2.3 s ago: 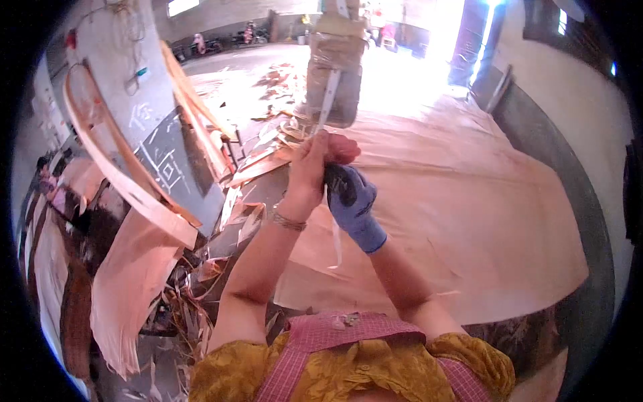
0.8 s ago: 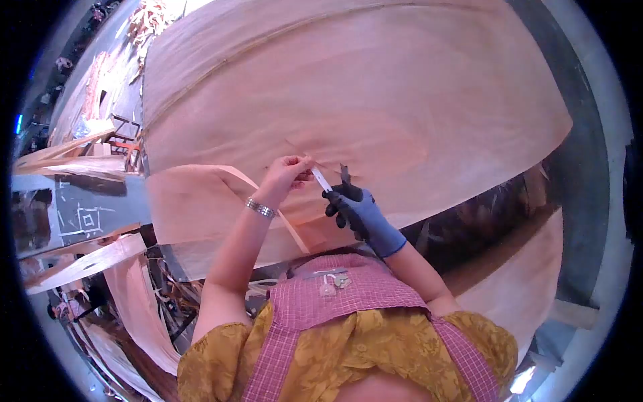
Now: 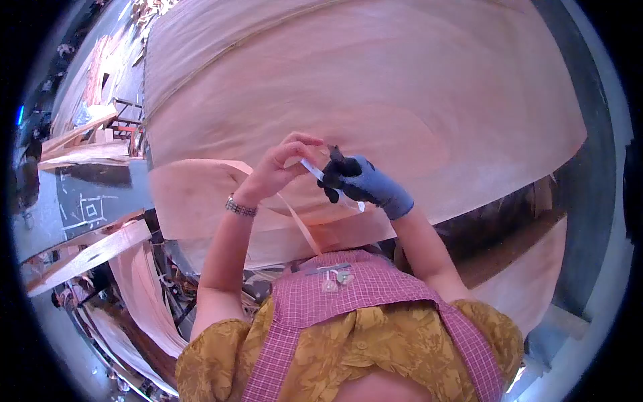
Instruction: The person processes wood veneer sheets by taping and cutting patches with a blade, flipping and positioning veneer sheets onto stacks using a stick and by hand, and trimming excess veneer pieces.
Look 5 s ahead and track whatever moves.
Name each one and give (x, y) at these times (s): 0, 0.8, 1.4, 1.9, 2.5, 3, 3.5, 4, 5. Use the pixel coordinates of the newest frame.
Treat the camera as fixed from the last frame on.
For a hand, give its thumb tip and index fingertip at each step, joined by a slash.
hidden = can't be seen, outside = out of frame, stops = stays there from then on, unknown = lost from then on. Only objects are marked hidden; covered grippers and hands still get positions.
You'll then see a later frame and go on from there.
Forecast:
small cutting knife: (337, 159) (333, 150) (360, 135) (403, 117) (459, 160) (453, 167) (408, 168) (421, 174) (357, 244)
white tape strip: (316, 173) (313, 146) (348, 129) (382, 149) (443, 157) (427, 181) (410, 205) (394, 222) (347, 269)
left hand: (311, 162)/(314, 162) (298, 129)/(293, 121) (315, 161)/(312, 139) (375, 129)/(388, 109) (393, 127)/(397, 117) (440, 188)/(452, 170) (406, 185)/(414, 169) (400, 196)/(407, 178) (376, 186)/(361, 165)
right hand: (328, 179)/(320, 176) (322, 158)/(321, 163) (357, 140)/(360, 139) (390, 117)/(388, 121) (451, 165)/(446, 165) (453, 176)/(456, 174) (402, 174)/(406, 167) (413, 186)/(411, 189) (356, 262)/(358, 250)

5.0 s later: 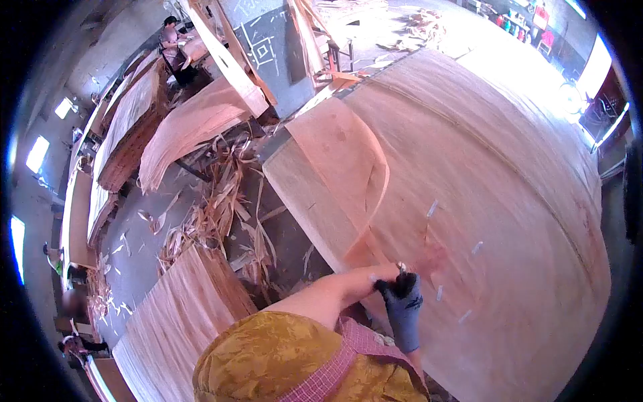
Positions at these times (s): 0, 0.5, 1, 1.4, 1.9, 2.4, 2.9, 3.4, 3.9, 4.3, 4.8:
small cutting knife: (403, 273) (391, 246) (370, 223) (368, 220) (457, 204) (498, 330) (482, 362) (503, 365) (473, 397) hidden hidden
white tape strip: (375, 279) (316, 250) (285, 223) (283, 180) (333, 97) (406, 158) (429, 213) (415, 229) (388, 230) (264, 273) (239, 279)
large veneer sheet: (467, 226) (467, 226) (467, 226) (467, 226) (467, 226) (482, 262) (493, 284) (493, 296) (463, 300) (454, 292) (457, 283)
long curled veneer strip: (347, 176) (352, 170) (345, 171) (347, 168) (416, 124) (431, 106) stops
left hand: (429, 276)/(440, 254) (378, 203)/(368, 187) (327, 168)/(310, 161) (318, 128)/(315, 133) (373, 53)/(378, 56) (480, 175)/(484, 159) (479, 230)/(492, 214) (469, 246)/(485, 228) (466, 230)/(469, 209) (325, 247)/(318, 253) (298, 233)/(301, 236)
right hand: (386, 282)/(396, 278) (376, 247)/(397, 236) (368, 226)/(381, 216) (370, 226)/(376, 224) (456, 204)/(465, 204) (501, 328)/(510, 335) (481, 363)/(490, 367) (499, 364)/(508, 366) (475, 393)/(477, 398) (441, 380)/(437, 378) (429, 397)/(430, 395)

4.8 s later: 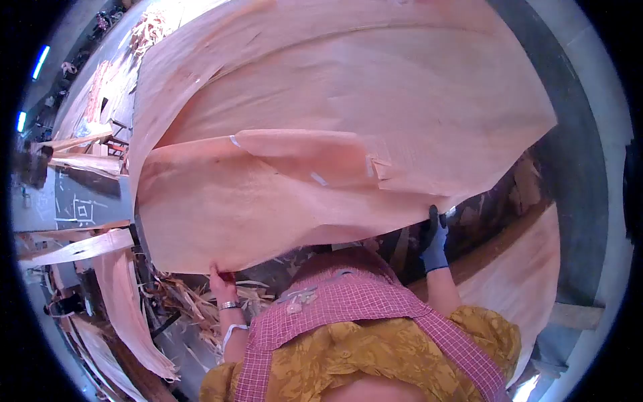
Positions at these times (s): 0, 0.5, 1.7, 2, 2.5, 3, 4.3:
small cutting knife: hidden hidden (438, 249) (420, 262) (457, 143) (483, 105) (500, 133)
white tape strip: (234, 330) (220, 344) (247, 365) (245, 344) (281, 269) (344, 167) (392, 198)
large veneer sheet: (337, 131) (312, 126) (336, 149) (328, 149) (354, 129) (381, 111) (406, 121)
left hand: (211, 261)/(215, 260) (176, 271)/(183, 269) (240, 313)/(246, 315) (246, 306)/(255, 308) (322, 179)/(311, 163) (367, 111)/(353, 89) (398, 145)/(379, 121)
right hand: (432, 207)/(432, 205) (444, 214)/(444, 209) (425, 247)/(426, 245) (411, 264)/(417, 261) (456, 143)/(462, 137) (482, 105)/(486, 97) (500, 134)/(501, 122)

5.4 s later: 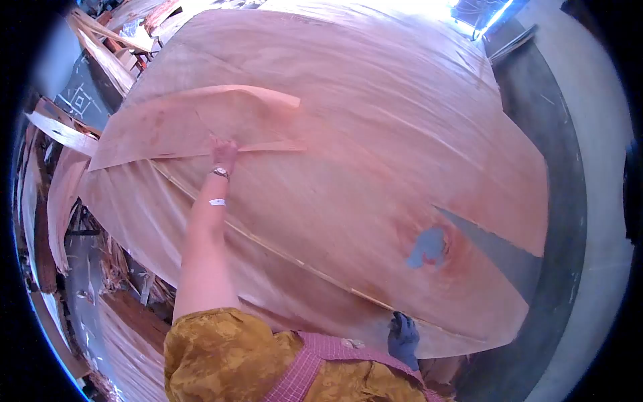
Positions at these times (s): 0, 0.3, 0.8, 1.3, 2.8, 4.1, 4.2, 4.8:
small cutting knife: (394, 323) (376, 281) (276, 132) (294, 128) (436, 315) (398, 221) (385, 212) (442, 215)
white tape strip: (217, 202) (217, 222) (222, 231) (220, 244) (338, 318) (331, 298) (327, 288) (323, 287)
long curled veneer strip: (206, 123) (204, 121) (201, 122) (197, 124) (412, 244) (385, 236) stops
left hand: (229, 148)/(228, 141) (244, 152)/(243, 141) (229, 155)/(208, 143) (207, 158)/(200, 161) (383, 259)/(380, 259) (372, 219)/(370, 203) (367, 211)/(364, 194) (368, 217)/(362, 195)
right hand: (394, 327)/(397, 315) (375, 285)/(375, 272) (273, 154)/(284, 110) (300, 128)/(305, 125) (442, 315)/(444, 310) (403, 226)/(403, 222) (392, 216)/(392, 212) (453, 221)/(450, 217)

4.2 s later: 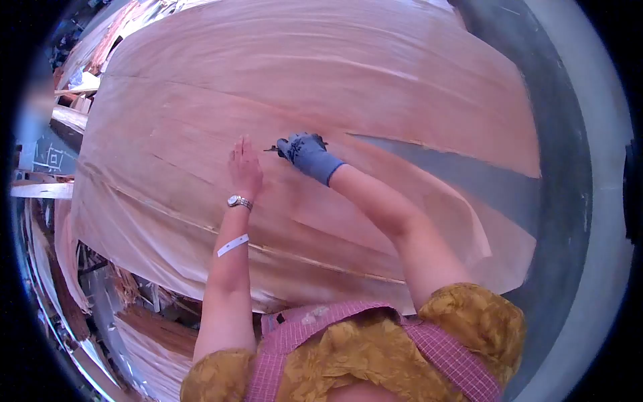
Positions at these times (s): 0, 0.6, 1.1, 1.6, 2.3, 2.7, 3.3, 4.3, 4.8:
small cutting knife: (276, 150) (364, 136) (281, 154) (292, 179) (346, 226) (368, 227) (417, 187) (439, 226) (396, 265)
white tape strip: (233, 244) (233, 244) (234, 243) (243, 248) (278, 273) (308, 263) (316, 259) (311, 255) (307, 237)
left hand: (258, 154)/(248, 138) (268, 161)/(254, 141) (262, 157)/(250, 139) (269, 166)/(267, 148) (337, 199)/(338, 171) (370, 192)/(372, 166) stops
right hand: (286, 152)/(287, 147) (381, 141)/(378, 137) (290, 163)/(290, 157) (299, 193)/(303, 182) (356, 233)/(357, 228) (378, 232)/(375, 228) (421, 188)/(419, 188) (436, 227)/(445, 212) (397, 266)/(402, 253)

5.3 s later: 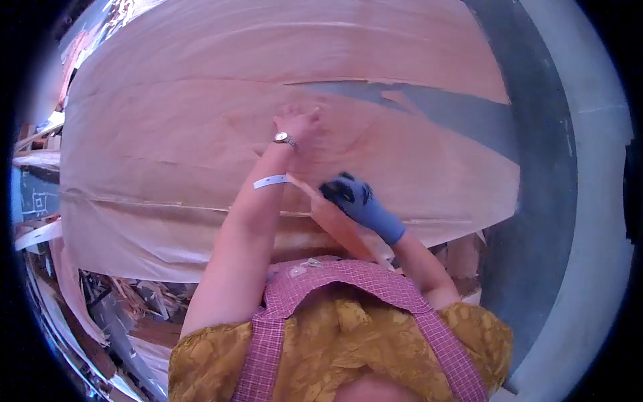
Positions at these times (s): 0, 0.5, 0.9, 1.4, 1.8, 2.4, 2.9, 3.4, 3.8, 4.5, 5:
small cutting knife: (329, 189) (269, 168) (266, 172) (360, 164) (396, 134) (388, 119) (395, 135) (330, 132) stops
white tape strip: (270, 181) (263, 187) (263, 191) (309, 189) (384, 160) (377, 130) (381, 140) (317, 137) stops
long curled veneer strip: (256, 161) (217, 143) (217, 143) (217, 143) (217, 143) (217, 143) (217, 143) (199, 133) stops
left hand: (319, 125)/(317, 112) (316, 131)/(316, 114) (318, 132)/(319, 111) (318, 127)/(318, 114) (332, 125)/(331, 111) (363, 141)/(375, 122) (362, 139)/(373, 121) (233, 90)/(239, 74) (215, 91)/(220, 85) (211, 93)/(219, 75) (199, 115)/(206, 94)
right hand: (331, 197)/(327, 186) (272, 188)/(265, 177) (268, 195)/(264, 181) (334, 189)/(332, 184) (381, 141)/(379, 140) (380, 130)/(382, 133) (383, 144)/(382, 145) (324, 140)/(322, 139) stops

